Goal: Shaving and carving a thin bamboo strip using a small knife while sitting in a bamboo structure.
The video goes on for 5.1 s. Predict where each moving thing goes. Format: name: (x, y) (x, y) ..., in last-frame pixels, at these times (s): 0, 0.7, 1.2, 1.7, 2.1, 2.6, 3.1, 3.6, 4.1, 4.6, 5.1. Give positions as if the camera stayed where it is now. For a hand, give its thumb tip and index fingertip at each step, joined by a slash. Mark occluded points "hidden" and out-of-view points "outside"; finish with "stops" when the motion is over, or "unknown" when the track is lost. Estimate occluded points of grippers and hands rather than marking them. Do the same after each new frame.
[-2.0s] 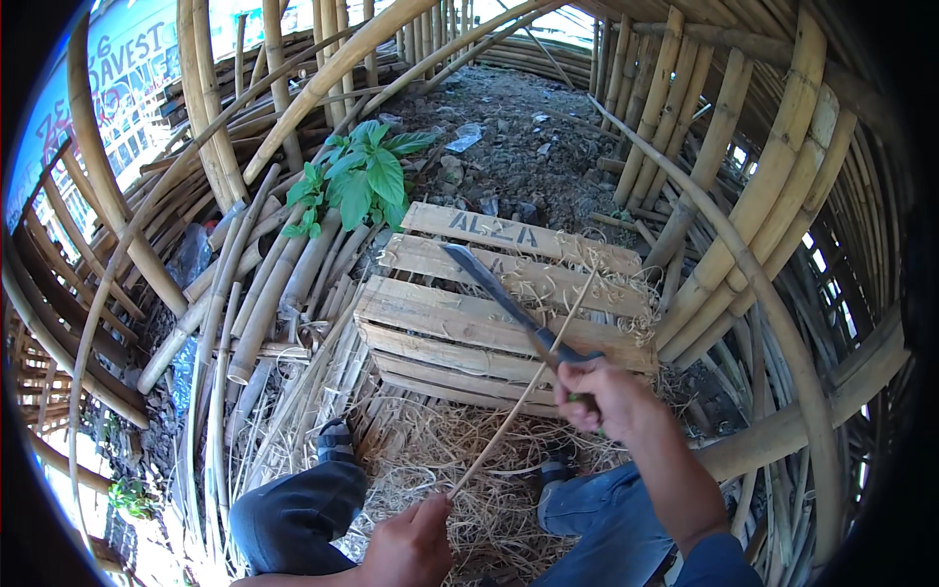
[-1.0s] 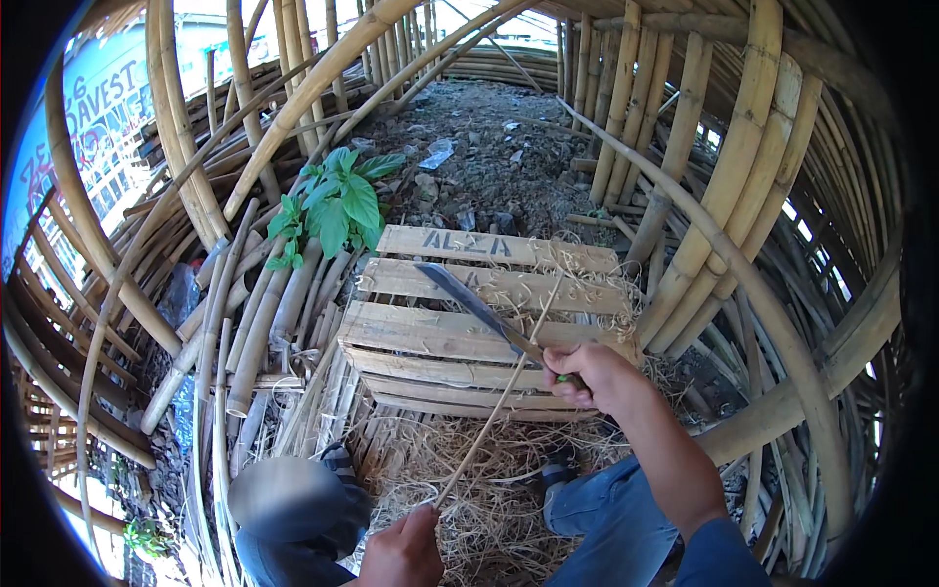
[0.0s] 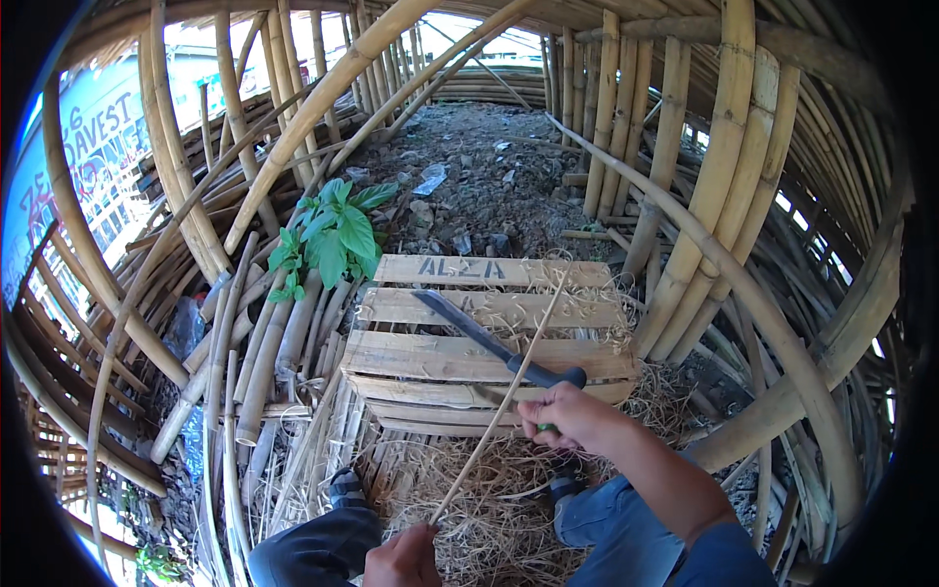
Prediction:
thin bamboo strip: (499, 412) (464, 402) (526, 408) (509, 396) (519, 399) (505, 397) (518, 395) (529, 397) (535, 396) (477, 392) (523, 395)
small knife with green handle: (521, 411) (514, 426) (571, 361) (476, 488) (468, 504) (535, 396) (472, 492) (484, 493) (497, 487) (515, 464) (476, 501)
left hand: (420, 544)/(429, 530) (423, 496)/(446, 505) (464, 512)/(480, 516) (452, 504)/(468, 507) (457, 517)/(463, 515) (446, 511)/(455, 521) (458, 514)/(455, 509) (461, 515)/(464, 510) (464, 516)/(466, 509) (431, 506)/(440, 517) (453, 518)/(459, 528)
right hand: (521, 408)/(535, 432) (505, 430)/(496, 453) (544, 348)/(545, 367) (479, 475)/(485, 500) (469, 503)/(478, 524) (529, 411)/(531, 429) (476, 494)/(482, 512) (489, 486)/(482, 492) (505, 477)/(501, 480) (519, 457)/(522, 475) (476, 499)/(482, 515)

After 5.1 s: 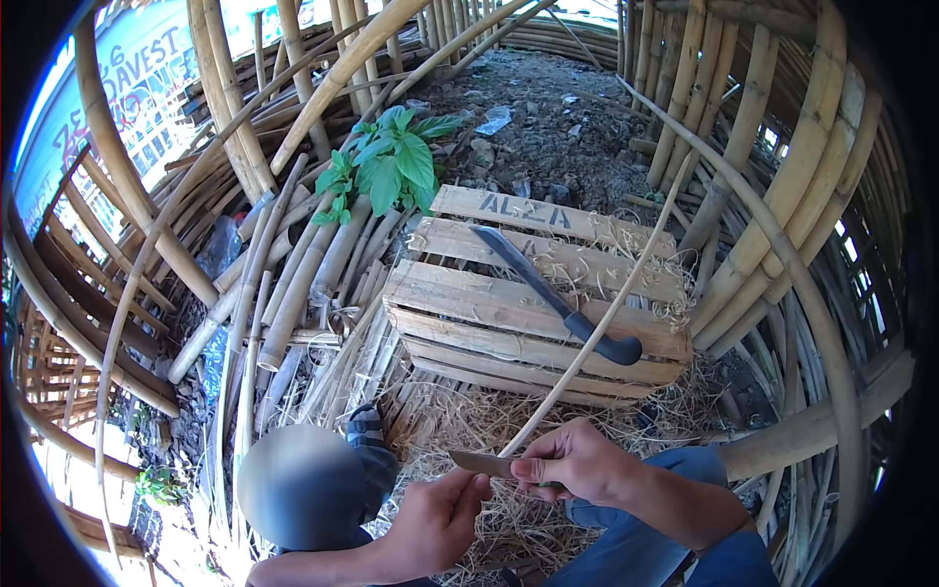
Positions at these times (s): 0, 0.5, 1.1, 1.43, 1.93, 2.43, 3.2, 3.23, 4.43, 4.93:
thin bamboo strip: (581, 358) (569, 349) (585, 366) (568, 362) (580, 362) (577, 360) (558, 357) (555, 357) (555, 350) (510, 342)
small knife with green handle: (509, 468) (660, 338) (502, 473) (531, 436) (504, 472) (509, 465) (586, 408) (588, 403) (709, 303) (542, 435)
left hand: (481, 484)/(484, 495) (469, 486)/(472, 503) (484, 485)/(492, 492) (480, 479)/(488, 483) (480, 484)/(488, 488) (482, 483)/(491, 488) (464, 469)/(478, 484) (462, 468)/(477, 485) (435, 489)/(444, 503) (452, 447)/(474, 459)
right hand: (510, 467)/(511, 484) (645, 340)/(639, 364) (505, 473)/(501, 488) (538, 435)/(533, 445) (504, 471)/(506, 490) (519, 459)/(514, 467) (581, 406)/(580, 416) (589, 396)/(589, 409) (711, 287)/(702, 312) (519, 425)/(521, 436)

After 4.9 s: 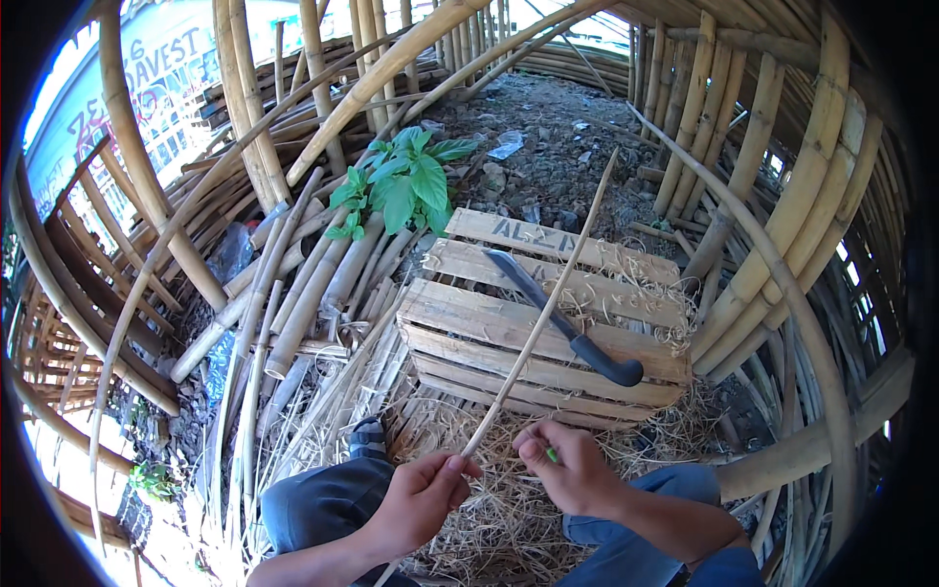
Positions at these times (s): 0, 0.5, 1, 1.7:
thin bamboo strip: (521, 361) (539, 351) (541, 356) (524, 349)
small knife with green handle: (547, 449) (509, 443) (493, 457) (548, 395)
left hand: (461, 457)/(481, 470) (476, 458)/(488, 473) (475, 477)/(477, 490) (466, 462)/(468, 480)
right hand: (526, 438)/(527, 450) (492, 457)/(534, 450) (477, 472)/(522, 462) (528, 404)/(563, 403)

